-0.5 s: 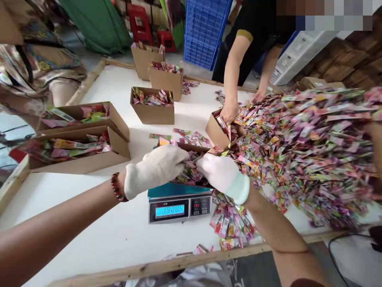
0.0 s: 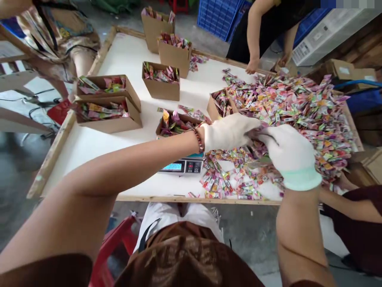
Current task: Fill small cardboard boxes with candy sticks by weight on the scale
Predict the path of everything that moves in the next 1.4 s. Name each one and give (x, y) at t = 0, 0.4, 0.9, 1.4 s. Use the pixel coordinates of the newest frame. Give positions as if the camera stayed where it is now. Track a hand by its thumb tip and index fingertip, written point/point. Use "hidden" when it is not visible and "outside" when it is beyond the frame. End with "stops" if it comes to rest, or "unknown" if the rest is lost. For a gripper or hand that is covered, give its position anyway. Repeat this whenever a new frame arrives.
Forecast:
right hand: (259, 137)/(258, 134) (227, 149)/(224, 141) (192, 133)/(194, 132) (207, 133)/(217, 118)

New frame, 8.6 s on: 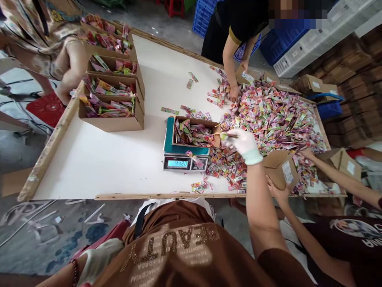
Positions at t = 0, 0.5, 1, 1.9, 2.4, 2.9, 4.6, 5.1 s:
open cardboard box of candy: (281, 170) (281, 170) (281, 170) (281, 170) (281, 170) (281, 170) hidden (232, 154)
small bunch of candy sticks: (223, 136) (247, 153) hidden hidden hidden hidden hidden hidden
right hand: (225, 138)/(225, 137) (255, 155)/(253, 151) (196, 139)/(196, 134) (218, 136)/(215, 133) (209, 136)/(207, 136) (236, 164)/(238, 166) unknown

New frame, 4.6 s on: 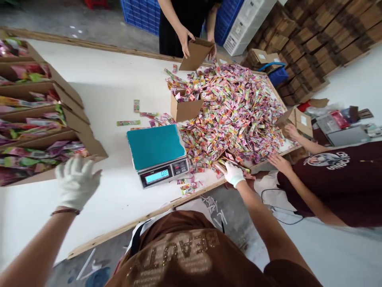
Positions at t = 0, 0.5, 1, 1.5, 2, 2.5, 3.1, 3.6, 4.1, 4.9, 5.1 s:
open cardboard box of candy: hidden (203, 151) (162, 148) (165, 145) stops
small bunch of candy sticks: hidden hidden hidden hidden (159, 148) (215, 133) hidden hidden hidden hidden hidden
pink candy sticks: hidden hidden hidden hidden hidden hidden (162, 147) (228, 147) hidden hidden hidden
left hand: (100, 170)/(94, 162) (121, 201)/(120, 196) (126, 188)/(124, 181) (128, 185)/(127, 178) (123, 197)/(123, 191) (132, 186)/(132, 180) (130, 194)/(130, 187) (130, 188)/(131, 183) (131, 152)/(133, 146) (124, 164)/(126, 157) (112, 177)/(114, 169)

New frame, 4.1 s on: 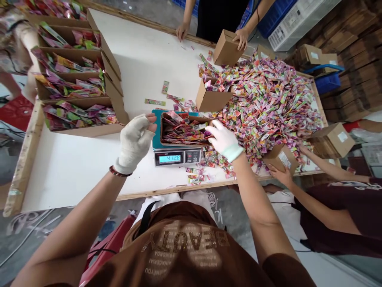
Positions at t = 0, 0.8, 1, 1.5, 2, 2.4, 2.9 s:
open cardboard box of candy: (186, 129) (186, 129) (186, 129) (186, 129) (186, 129) (182, 133) (91, 155)
red candy stick: hidden hidden (185, 115) (232, 126) hidden hidden hidden
left hand: (155, 127)/(157, 121) (146, 137)/(148, 131) (133, 146)/(136, 139) (133, 147)/(136, 143) (158, 129)/(161, 125) (185, 141)/(188, 139) (104, 165)/(118, 162)
right hand: (210, 137)/(206, 132) (218, 127)/(218, 117) (186, 116)/(186, 114) (244, 120)/(242, 121) (192, 116)/(189, 115) (164, 126)/(165, 122) (211, 92)/(210, 94)

